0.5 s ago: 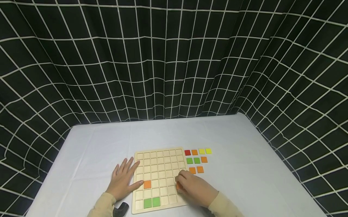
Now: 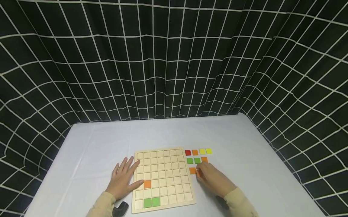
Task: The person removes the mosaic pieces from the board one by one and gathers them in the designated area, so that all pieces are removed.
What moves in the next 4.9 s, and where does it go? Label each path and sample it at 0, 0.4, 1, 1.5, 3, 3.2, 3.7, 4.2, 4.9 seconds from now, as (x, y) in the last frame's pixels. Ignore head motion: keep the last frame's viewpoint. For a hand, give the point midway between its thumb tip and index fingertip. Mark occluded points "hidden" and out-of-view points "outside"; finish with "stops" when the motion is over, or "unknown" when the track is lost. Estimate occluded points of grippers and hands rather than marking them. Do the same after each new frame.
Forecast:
salmon orange square tile: (198, 174) (201, 175) (194, 181) stops
green square tile: (156, 201) (156, 201) (156, 201) (156, 201) (153, 202) (153, 202) (153, 204) (153, 203) (173, 188)
right hand: (200, 174) (202, 176) (197, 182) (196, 182) (157, 200) (157, 200) (155, 202) (157, 203) (175, 187)

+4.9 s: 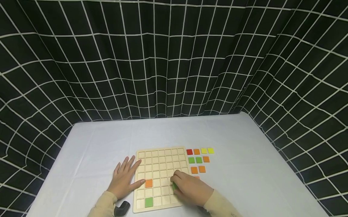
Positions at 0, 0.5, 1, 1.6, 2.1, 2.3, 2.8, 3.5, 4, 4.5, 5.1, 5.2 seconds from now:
green square tile: (175, 187) (200, 170) (214, 162) stops
right hand: (176, 187) (200, 171) (214, 163) (215, 163) (206, 164) (194, 167) (167, 180) (153, 185) (151, 184) stops

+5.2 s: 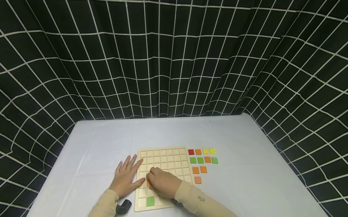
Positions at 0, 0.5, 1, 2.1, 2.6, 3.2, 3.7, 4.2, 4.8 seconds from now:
orange square tile: (150, 184) (149, 184) (150, 184) (171, 180) (200, 179) (206, 180) stops
right hand: (152, 183) (153, 185) (151, 183) (172, 180) (200, 180) (207, 182) (207, 182) (188, 186) (160, 200)

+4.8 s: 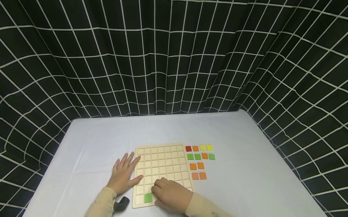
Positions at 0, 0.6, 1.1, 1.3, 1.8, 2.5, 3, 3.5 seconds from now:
green square tile: (148, 198) (148, 198) (147, 201) (147, 201) (147, 200) (180, 177) (205, 166) hidden
right hand: (158, 197) (153, 197) (151, 203) (151, 202) (150, 202) (183, 179) (207, 166) unknown

